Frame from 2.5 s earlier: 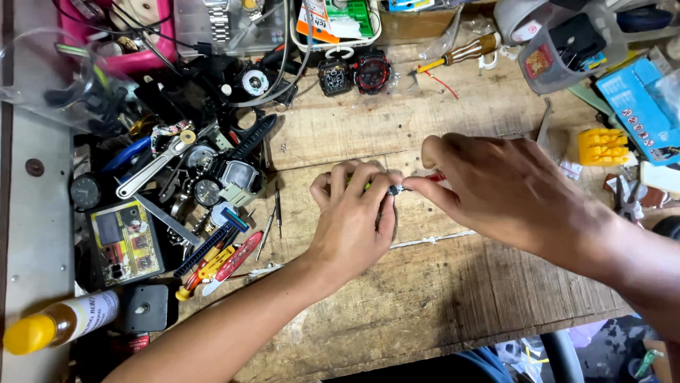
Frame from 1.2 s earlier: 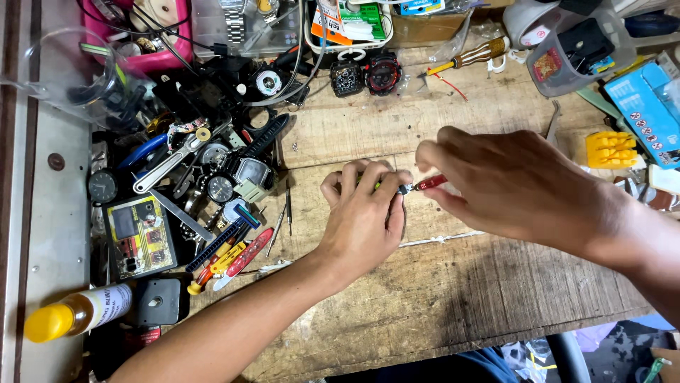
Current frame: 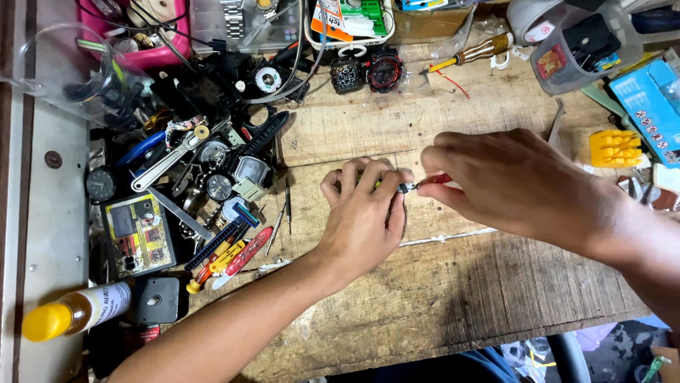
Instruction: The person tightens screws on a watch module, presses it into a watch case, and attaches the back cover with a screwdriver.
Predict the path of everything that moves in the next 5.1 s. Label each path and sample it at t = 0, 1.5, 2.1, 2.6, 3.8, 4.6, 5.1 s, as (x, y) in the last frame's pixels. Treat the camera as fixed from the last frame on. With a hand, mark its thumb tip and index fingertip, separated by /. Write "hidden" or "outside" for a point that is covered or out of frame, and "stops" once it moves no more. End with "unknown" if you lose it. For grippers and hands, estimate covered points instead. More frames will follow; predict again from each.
red precision screwdriver: (441, 179) (449, 178) (489, 128) (481, 135) stops
small round digital watch module: (405, 187) (405, 187) (405, 183) (408, 180) (424, 179) (424, 175) (427, 180)
left hand: (398, 198)/(407, 179) (400, 198)/(406, 179) (400, 198)/(408, 175) (404, 197)/(404, 173) (420, 200)/(416, 172) (416, 196)/(414, 156) (420, 201)/(417, 155)
right hand: (424, 193)/(448, 181) (420, 188)/(456, 188) (469, 144)/(467, 127) (476, 146)/(473, 131) (430, 198)/(428, 161) (431, 196)/(428, 162) (433, 203)/(425, 164)

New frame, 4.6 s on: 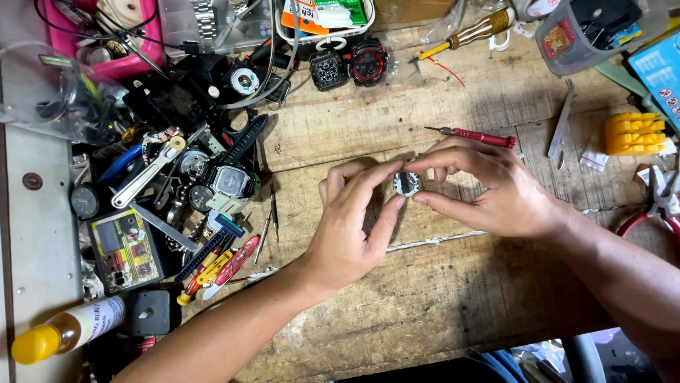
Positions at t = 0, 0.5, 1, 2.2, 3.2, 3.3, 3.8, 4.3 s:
small round digital watch module: (406, 183) (409, 189) (412, 195) (447, 158) (413, 206) stops
black and neon-yellow watch case: (362, 184) (362, 184) (362, 184) (382, 183) (378, 177) (379, 177) (385, 175) (389, 177)
left hand: (401, 203)/(397, 160) (405, 208)/(400, 160) (408, 212)/(404, 163) (391, 206)/(381, 166) (376, 194)/(377, 149) (377, 195)/(379, 148) (384, 199)/(383, 148) (384, 199)/(385, 149)
right hand: (418, 201)/(412, 166) (420, 209)/(409, 169) (420, 211)/(407, 179) (434, 171)/(447, 138) (412, 224)/(425, 192) (411, 221)/(420, 187) (393, 227)/(387, 174) (413, 214)/(387, 183)

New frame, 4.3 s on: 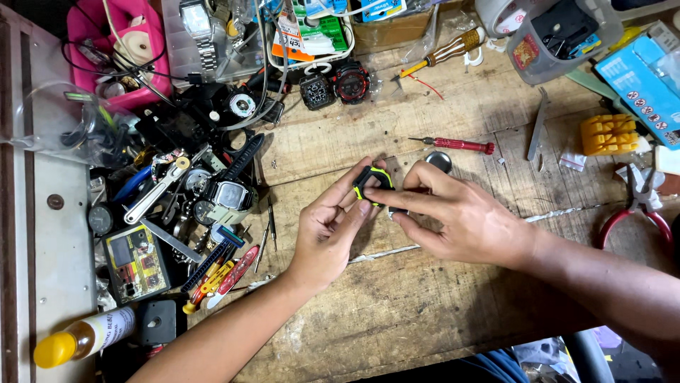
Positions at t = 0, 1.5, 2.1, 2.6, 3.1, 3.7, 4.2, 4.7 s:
black and neon-yellow watch case: (373, 185) (373, 185) (375, 187) (377, 186) (376, 186) (379, 188) (383, 191) (396, 201)
left hand: (369, 205)/(368, 160) (369, 203)/(368, 159) (371, 204)/(371, 161) (373, 205)/(373, 161) (371, 206)/(373, 164) (374, 207)/(376, 165) (376, 211)/(378, 168) (393, 226)/(394, 181)
right hand: (398, 219)/(371, 190) (400, 207)/(372, 187) (396, 218)/(371, 192) (395, 221)/(371, 192) (394, 218)/(376, 198) (395, 210)/(378, 191) (400, 201)/(395, 182) (407, 193)/(408, 181)

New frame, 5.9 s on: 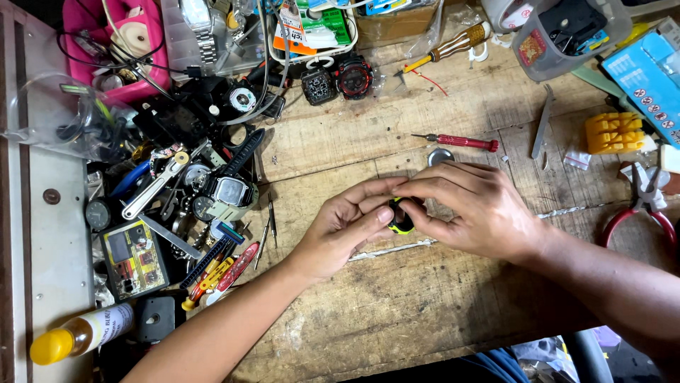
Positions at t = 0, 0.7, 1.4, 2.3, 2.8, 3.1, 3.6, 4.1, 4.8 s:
small round digital watch module: (399, 208) (399, 208) (399, 208) (399, 208) (397, 207) (399, 203) (401, 187) (398, 190) (391, 201)
black and neon-yellow watch case: (401, 215) (403, 210) (401, 209) (366, 182) (363, 179) (362, 179) (378, 191) (386, 198) (390, 200)
left hand: (388, 215)/(404, 181) (390, 220)/(403, 177) (391, 221)/(399, 177) (351, 195)/(363, 156) (346, 189)/(357, 153) (346, 188)/(357, 152) (358, 195)/(376, 163) (366, 202)/(390, 171) (381, 208)/(397, 169)
right hand: (404, 204)/(398, 191) (407, 202)/(403, 187) (409, 199)/(405, 185) (402, 223)/(399, 191) (402, 222)/(401, 196) (404, 217)/(399, 192) (406, 202)/(403, 170) (402, 209)/(405, 175) (399, 216)/(391, 191)

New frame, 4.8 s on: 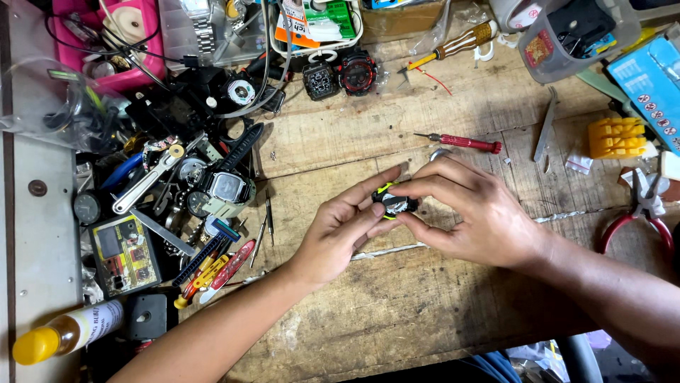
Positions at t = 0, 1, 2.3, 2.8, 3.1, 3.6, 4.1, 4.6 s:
left hand: (383, 208)/(399, 169) (389, 212)/(402, 172) (391, 220)/(403, 173) (395, 224)/(404, 172) (394, 220)/(401, 172) (395, 219)/(403, 172) (396, 220)/(401, 172) (397, 224)/(403, 174)
right hand: (401, 217)/(394, 191) (395, 212)/(394, 200) (406, 209)/(402, 199) (408, 204)/(403, 196) (403, 207)/(403, 199) (404, 216)/(400, 195) (402, 224)/(402, 195) (405, 221)/(410, 195)

